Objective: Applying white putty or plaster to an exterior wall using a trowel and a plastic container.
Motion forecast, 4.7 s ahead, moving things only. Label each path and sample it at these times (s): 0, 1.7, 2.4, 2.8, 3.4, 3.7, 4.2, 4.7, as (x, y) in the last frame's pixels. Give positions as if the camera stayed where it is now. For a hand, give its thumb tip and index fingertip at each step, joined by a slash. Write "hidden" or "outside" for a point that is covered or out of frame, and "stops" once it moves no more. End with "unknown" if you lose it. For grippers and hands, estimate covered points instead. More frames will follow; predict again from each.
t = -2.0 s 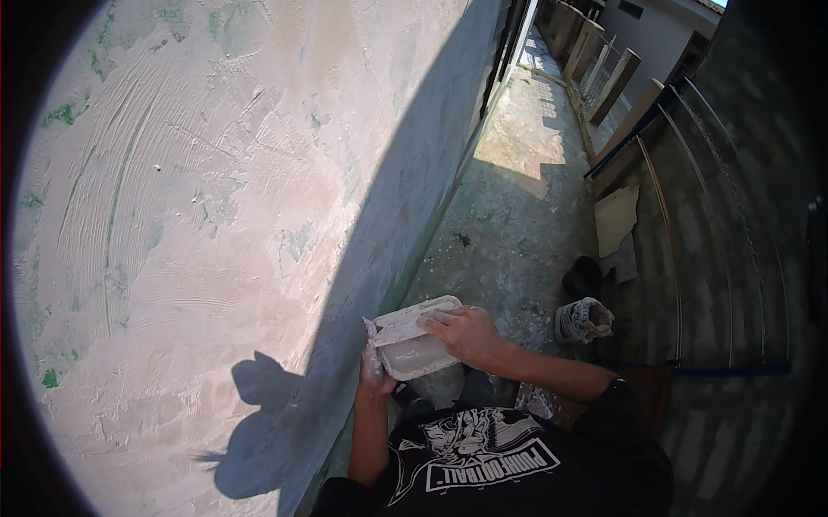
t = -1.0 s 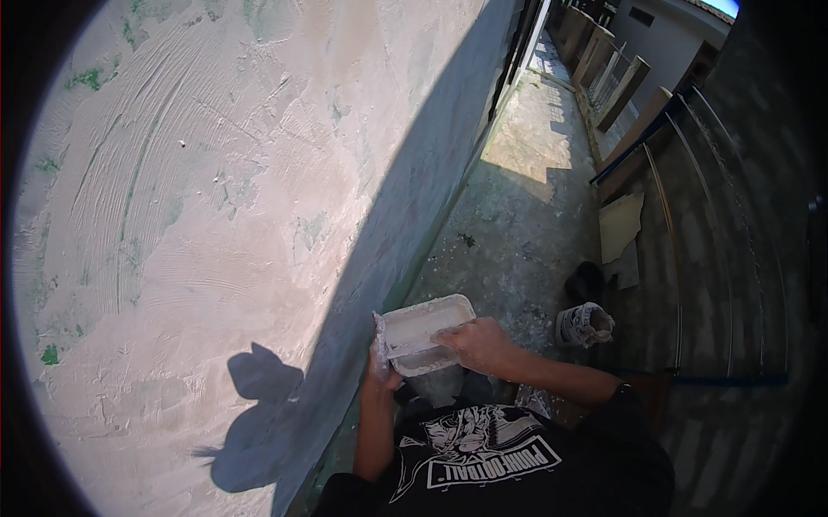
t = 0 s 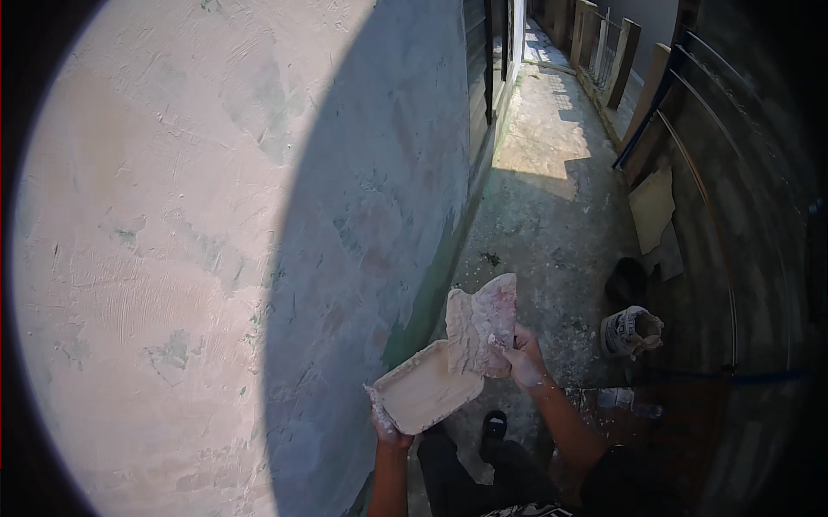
rectangular plastic putty container: (428, 386) (407, 443) stops
putty-covered pink plastic scraper: (483, 324) (389, 362) (402, 348) (395, 320) (396, 314) (411, 306) (399, 329) (388, 343)
left hand: (371, 393)/(401, 377) (359, 439)/(379, 426) (353, 443)/(379, 433) (354, 440)/(381, 432) (360, 431)/(386, 421) (357, 433)/(385, 427) (357, 433)/(384, 427) (351, 435)/(376, 423)
right hand: (491, 342)/(489, 332) (397, 370)/(395, 354) (412, 355)/(409, 340) (406, 340)/(403, 319) (409, 330)/(406, 310) (419, 327)/(417, 310) (417, 339)/(409, 323) (395, 362)/(396, 339)

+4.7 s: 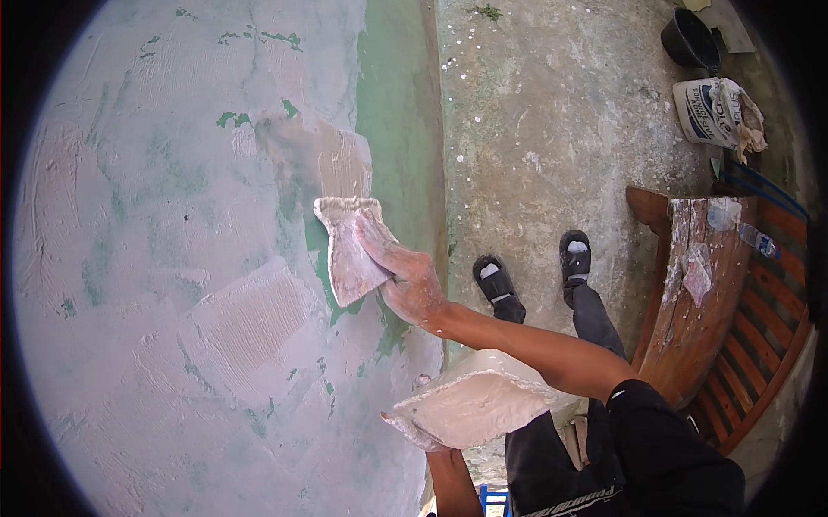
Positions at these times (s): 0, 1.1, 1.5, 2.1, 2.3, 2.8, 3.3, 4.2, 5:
rectangular plastic putty container: (474, 402) (480, 384) (466, 397) (478, 367) (504, 372) (495, 393) (481, 421) (453, 434) (450, 432)
putty-covered pink plastic scraper: (353, 248) (346, 192) (385, 344) (378, 345) (379, 240) (375, 307) (348, 246) (394, 287) (388, 277)
left hand: (381, 419)/(407, 392) (385, 407)/(416, 364) (371, 416)/(396, 377) (373, 402)/(407, 353) (378, 396)/(426, 347) (399, 413)/(447, 371) (410, 445)/(441, 406) (398, 457)/(417, 427) (399, 454)/(417, 425)
right hand: (388, 273)/(362, 234) (394, 222)/(367, 182) (409, 338)/(379, 321) (393, 294)/(371, 279) (404, 254)/(389, 226) (404, 307)/(384, 291) (374, 283)/(354, 246) (409, 295)/(403, 276) (413, 302)/(397, 279)

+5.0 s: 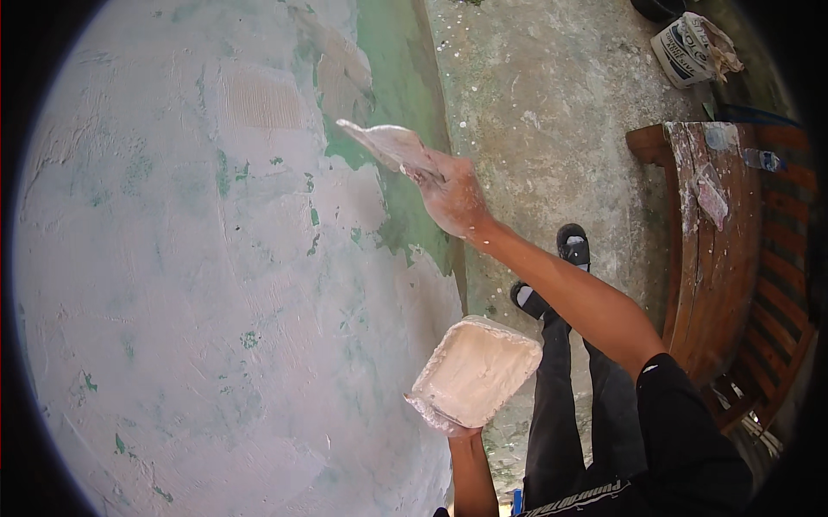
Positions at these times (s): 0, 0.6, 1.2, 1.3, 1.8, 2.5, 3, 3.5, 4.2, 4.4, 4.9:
rectangular plastic putty container: (475, 372) (481, 370) (484, 367) (486, 367) (498, 361) (514, 351) (525, 272) (548, 265) (516, 305) (511, 314) (481, 328)
putty-covered pink plastic scraper: (391, 149) (360, 138) (355, 175) (373, 119) (383, 172) (398, 193) (593, 140) (568, 298) (533, 355) (522, 366) (522, 257)
right hand: (417, 177)/(399, 150) (388, 146)/(370, 125) (396, 200)/(368, 165) (403, 152)/(382, 118) (414, 183)/(387, 150) (450, 199)/(415, 173) (612, 158)/(598, 133) (593, 319)/(568, 303) (561, 370)/(536, 360) (554, 368)/(526, 360) (549, 264)/(529, 220)

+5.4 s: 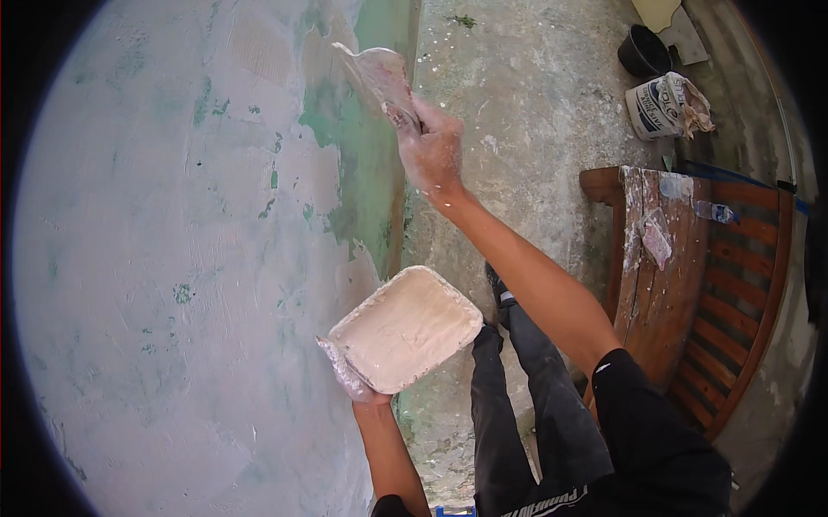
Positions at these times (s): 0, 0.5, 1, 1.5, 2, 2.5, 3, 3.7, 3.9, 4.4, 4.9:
rectangular plastic putty container: (405, 330) (416, 354) (435, 355) (434, 360) (432, 362) (427, 363) (431, 363) (425, 366) (427, 353) (464, 274) (482, 289)
putty-covered pink plastic scraper: (380, 85) (358, 150) (357, 133) (358, 156) (326, 202) (321, 167) (310, 75) (322, 97) (349, 161) (482, 327) (493, 335)
left hand: (321, 345)/(353, 315) (331, 369)/(366, 336) (350, 372)/(384, 336) (351, 371)/(388, 335) (351, 371)/(395, 336) (351, 365)/(389, 340) (355, 365)/(393, 343) (352, 369)/(388, 344) (353, 359)/(388, 333) (373, 296)/(416, 265) (389, 297)/(445, 271)
right hand: (392, 116)/(394, 90) (385, 177)/(370, 143) (389, 162)/(376, 133) (382, 171)/(373, 149) (361, 221)/(339, 187) (358, 197)/(340, 159) (340, 116)/(330, 79) (352, 129)/(335, 95) (395, 190)/(377, 162) (520, 352)/(489, 333) (522, 353)/(503, 335)

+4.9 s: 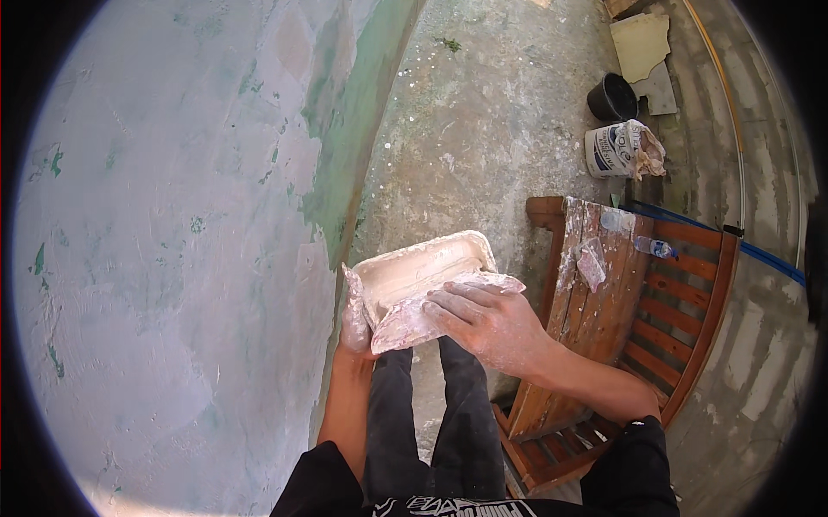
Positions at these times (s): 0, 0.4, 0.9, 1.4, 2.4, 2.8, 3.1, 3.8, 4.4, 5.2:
rectangular plastic putty container: (424, 277) (407, 312) (385, 315) (366, 349) (389, 348) (386, 352) (380, 350) (381, 358) (383, 357) (394, 312)
putty-covered pink plastic scraper: (432, 309) (431, 275) (420, 186) (309, 195) (322, 146) (351, 83) (319, 160) (331, 187) (320, 212) (442, 220)
left hand: (345, 273)/(394, 259) (339, 295)/(376, 281) (317, 323)/(349, 299) (305, 339)/(338, 322) (322, 333)/(363, 319) (314, 343)/(354, 321) (312, 345)/(348, 322) (317, 347)/(338, 328) (314, 357)/(348, 333) (336, 324)/(364, 301)
right hand: (456, 328)/(440, 309) (462, 304)/(448, 282) (434, 199)/(427, 178) (335, 207)/(329, 176) (341, 171)/(340, 139) (351, 124)/(358, 93) (340, 185)/(335, 153) (352, 200)/(346, 172) (340, 229)/(331, 203) (449, 242)/(449, 223)

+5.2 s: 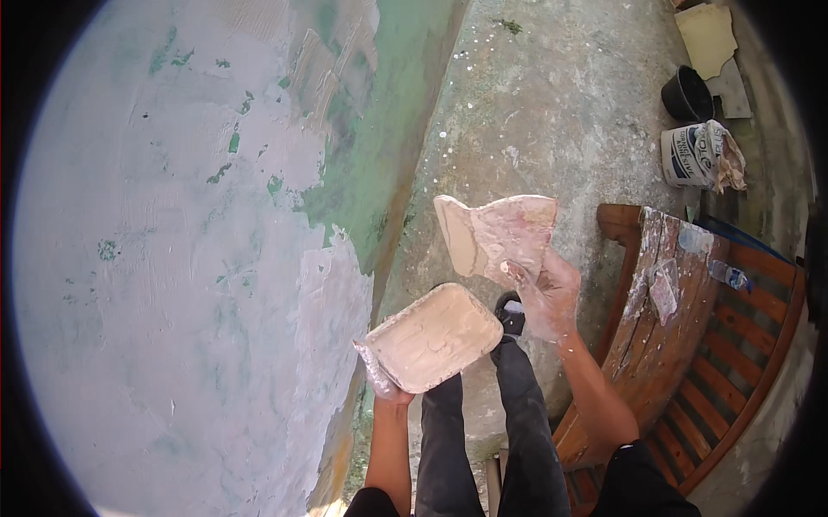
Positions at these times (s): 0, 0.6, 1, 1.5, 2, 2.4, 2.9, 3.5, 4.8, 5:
rectangular plastic putty container: (432, 339) (508, 459) outside outside outside outside outside hidden outside outside
putty-covered pink plastic scraper: (498, 238) outside hidden hidden hidden hidden hidden outside hidden hidden
left hand: (360, 346)/(399, 321) (369, 472)/(466, 421) outside outside outside outside outside unknown
right hand: (506, 268)/(507, 242) outside unknown

